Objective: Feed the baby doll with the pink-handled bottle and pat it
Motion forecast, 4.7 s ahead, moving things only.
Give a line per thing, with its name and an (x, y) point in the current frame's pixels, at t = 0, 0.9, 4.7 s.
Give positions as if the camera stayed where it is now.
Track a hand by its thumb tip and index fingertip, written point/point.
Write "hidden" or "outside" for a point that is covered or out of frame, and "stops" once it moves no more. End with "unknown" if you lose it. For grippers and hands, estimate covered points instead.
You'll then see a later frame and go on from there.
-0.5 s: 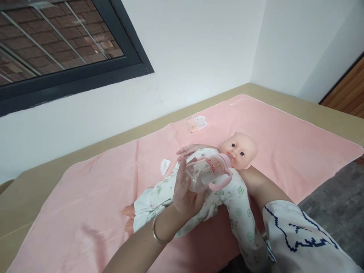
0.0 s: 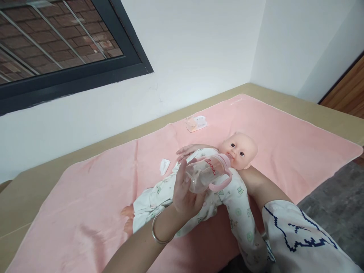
right hand: (251, 165)/(255, 148) (254, 165)/(253, 148) (234, 134)/(234, 131)

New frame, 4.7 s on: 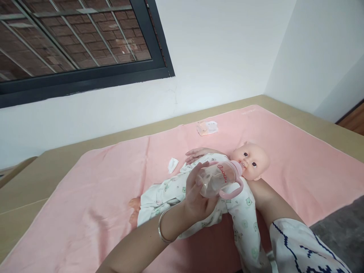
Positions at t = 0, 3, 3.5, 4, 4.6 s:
right hand: (245, 143)/(245, 141) (239, 154)/(242, 158) (263, 176)/(264, 162) (248, 175)/(261, 168) unknown

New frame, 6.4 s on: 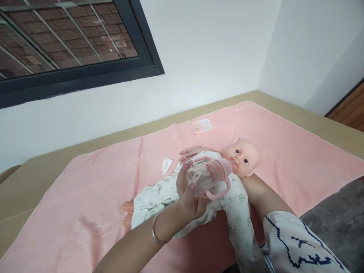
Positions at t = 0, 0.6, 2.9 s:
left hand: (201, 193)/(193, 185) (202, 195)/(193, 188) (205, 200)/(192, 184)

